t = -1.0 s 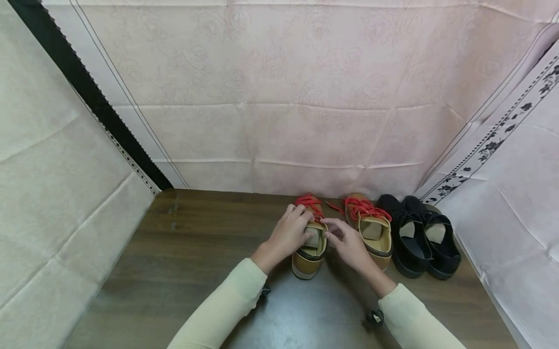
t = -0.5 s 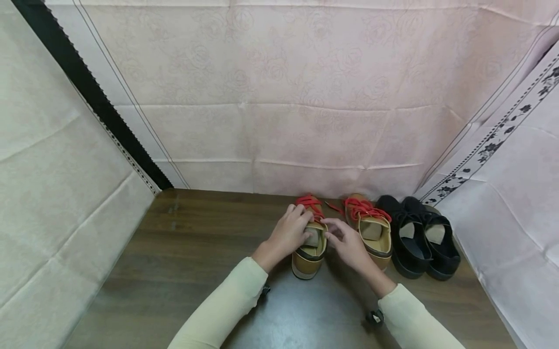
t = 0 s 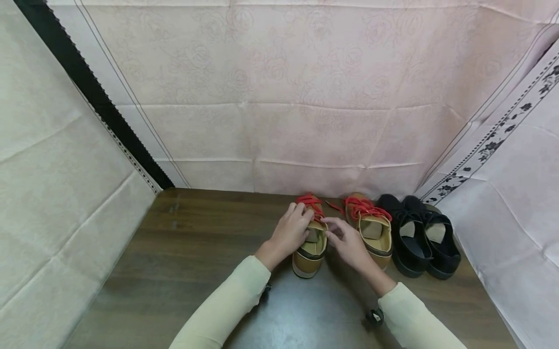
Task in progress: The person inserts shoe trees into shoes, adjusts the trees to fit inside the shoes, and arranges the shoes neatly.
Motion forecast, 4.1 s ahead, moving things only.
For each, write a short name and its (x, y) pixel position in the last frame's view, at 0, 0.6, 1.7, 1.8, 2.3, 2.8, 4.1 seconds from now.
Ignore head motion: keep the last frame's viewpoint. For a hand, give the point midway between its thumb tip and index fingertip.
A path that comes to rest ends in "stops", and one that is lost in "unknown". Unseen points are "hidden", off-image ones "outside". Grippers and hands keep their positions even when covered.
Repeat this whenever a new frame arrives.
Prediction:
tan shoe with red laces: (309, 237) (309, 237) (309, 237) (309, 237) (310, 236) (309, 236) (331, 232)
left hand: (308, 225) (309, 226) (309, 241) (310, 245) (311, 258) (311, 259) (337, 254)
right hand: (321, 226) (321, 228) (323, 237) (324, 238) (332, 241) (336, 244) (361, 239)

